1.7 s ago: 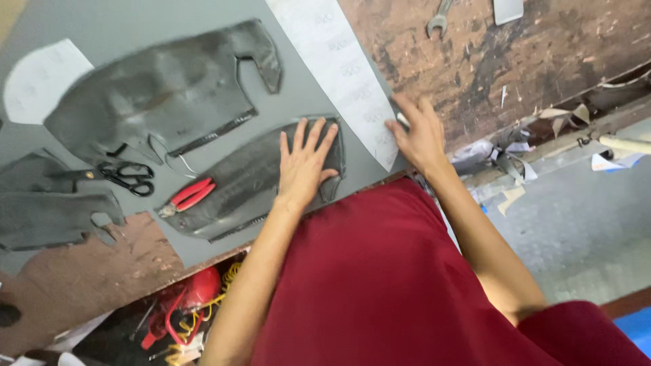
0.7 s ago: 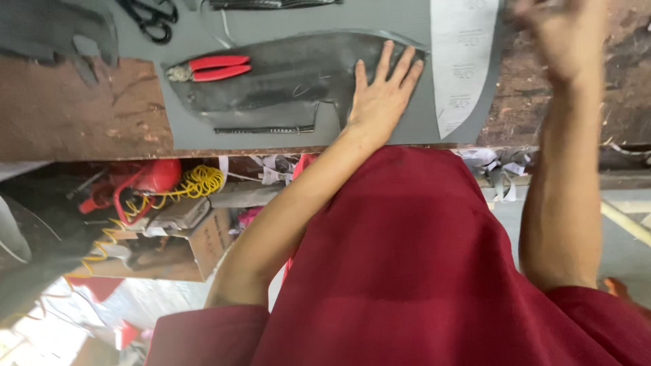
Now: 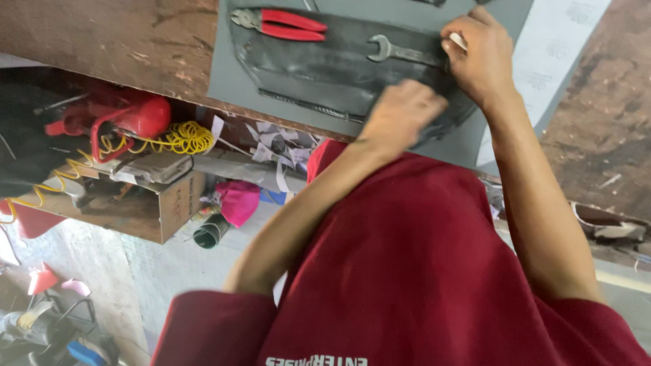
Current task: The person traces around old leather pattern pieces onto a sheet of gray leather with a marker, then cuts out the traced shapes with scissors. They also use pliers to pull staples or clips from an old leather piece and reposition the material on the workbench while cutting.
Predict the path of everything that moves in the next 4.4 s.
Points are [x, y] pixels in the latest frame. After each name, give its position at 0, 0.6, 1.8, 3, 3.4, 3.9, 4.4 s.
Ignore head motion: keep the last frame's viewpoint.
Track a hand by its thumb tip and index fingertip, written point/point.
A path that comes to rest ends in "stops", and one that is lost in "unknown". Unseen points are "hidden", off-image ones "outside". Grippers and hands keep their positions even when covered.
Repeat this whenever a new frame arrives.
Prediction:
white marker: [458, 41] [353, 86] [352, 89] outside outside outside [273, 23]
steel open-end wrench: [407, 54] [396, 44] stops
left hand: [417, 119]/[432, 106] [232, 18]/[216, 0] [231, 15]/[221, 14] [228, 33]/outside stops
right hand: [443, 44]/[444, 36] [344, 78]/[336, 47] [339, 92]/[341, 57] [273, 3]/outside outside [247, 1]/outside [265, 31]/outside

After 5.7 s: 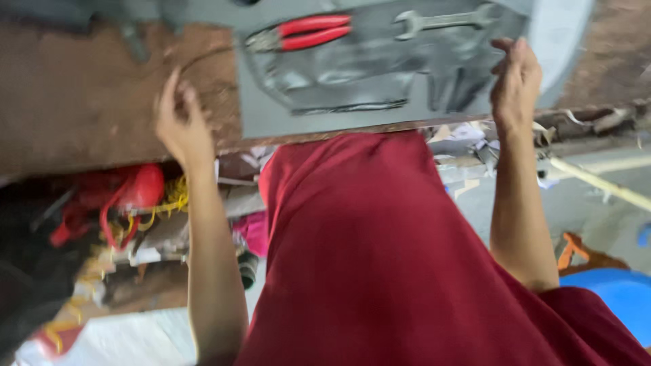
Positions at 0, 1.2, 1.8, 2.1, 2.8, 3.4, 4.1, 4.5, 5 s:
large black scissors: hidden outside hidden hidden [267, 189] [261, 171] [266, 151] [264, 136] [256, 114]
left hand: [190, 92]/[178, 72] [227, 112]/[211, 99] [251, 115]/[251, 106] [255, 118]/[259, 112] [248, 119]/[253, 124] [243, 121]/[249, 124] stops
right hand: [514, 41]/[494, 42] outside unknown

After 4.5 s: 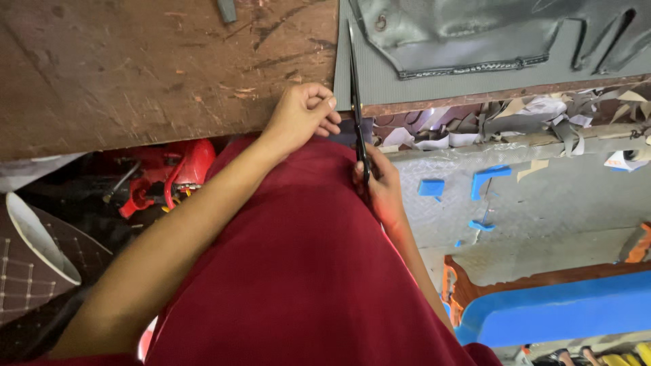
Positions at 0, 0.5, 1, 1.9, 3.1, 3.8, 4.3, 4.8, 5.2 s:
large black scissors: [359, 117] [354, 91] [350, 70] [425, 189] [588, 143] [614, 135] [621, 130] [643, 109] outside
tapered gray leather offcut: [343, 81] [340, 77] [336, 72] [260, 53] [362, 25] stops
left hand: [332, 100]/[335, 106] [330, 100]/[333, 106] [328, 101]/[330, 106] [342, 34]/[363, 17] [586, 43]/outside [596, 46]/outside [596, 50]/outside [604, 55]/outside [600, 57]/outside
right hand: [357, 162]/[352, 149] [354, 143]/[351, 127] [349, 126]/[344, 114] [407, 232]/[400, 215] [555, 186]/[542, 170] [574, 183]/[570, 164] [586, 175]/[578, 160] [604, 157]/[590, 142] [616, 142]/[599, 126]

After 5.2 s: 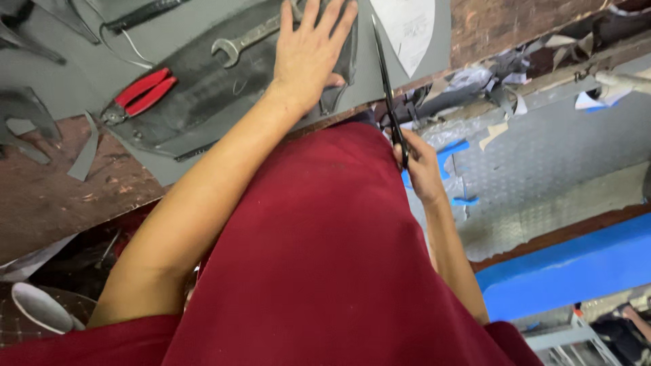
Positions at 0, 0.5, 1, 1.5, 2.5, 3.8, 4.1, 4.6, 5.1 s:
large black scissors: [391, 100] [387, 82] [386, 60] [390, 56] [408, 68] outside outside outside outside
left hand: [338, 84]/[352, 1] [339, 86]/[353, 1] [340, 86]/outside [343, 87]/outside [354, 74]/outside [369, 50]/outside [376, 44]/outside [381, 44]/outside [382, 41]/outside
right hand: [391, 147]/[387, 132] [392, 134]/[387, 119] [394, 114]/[388, 101] [398, 110]/[394, 94] [420, 118]/[414, 107] outside outside outside outside

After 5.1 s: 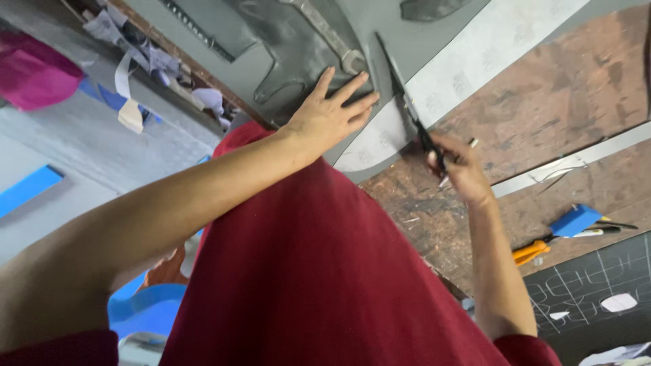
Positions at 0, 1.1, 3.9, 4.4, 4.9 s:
large black scissors: [411, 108] [393, 45] outside outside outside
left hand: [327, 127]/[366, 108] [335, 138]/[370, 114] outside outside outside
right hand: [427, 154]/[423, 138] [422, 102]/[416, 88] [360, 10]/outside outside outside

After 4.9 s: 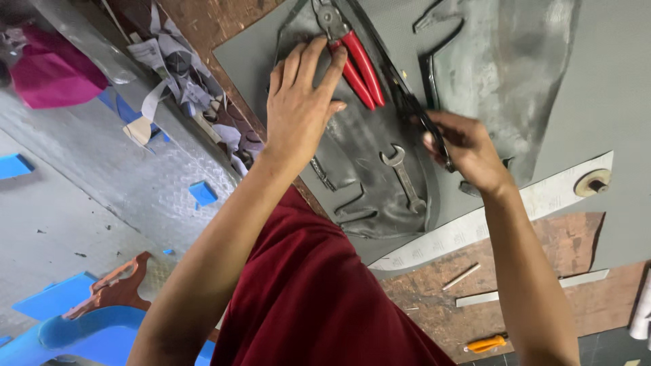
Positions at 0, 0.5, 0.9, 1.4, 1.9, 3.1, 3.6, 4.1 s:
steel open-end wrench: [404, 180] [404, 180] [404, 180] [404, 180] [404, 180] [381, 188] [367, 180] [478, 139]
red-handled pliers: [351, 58] [351, 58] [351, 58] hidden hidden [349, 68] [342, 69] [445, 30]
large black scissors: [405, 89] [409, 29] [486, 178] [485, 274] [467, 265] [467, 274] stops
left hand: [342, 109]/[343, 49] [343, 108]/[345, 49] [308, 109]/[315, 86] [277, 181]/[289, 170] [292, 230]/[309, 224] [357, 114]/[384, 100] [369, 124]/[402, 108] [493, 72]/[534, 63]
right hand: [423, 137]/[416, 121] [416, 72]/[408, 58] [472, 228]/[459, 209] [460, 283]/[458, 274] [435, 272]/[452, 274] [371, 203]/[396, 195] [380, 200]/[389, 196] [488, 164]/[508, 149]

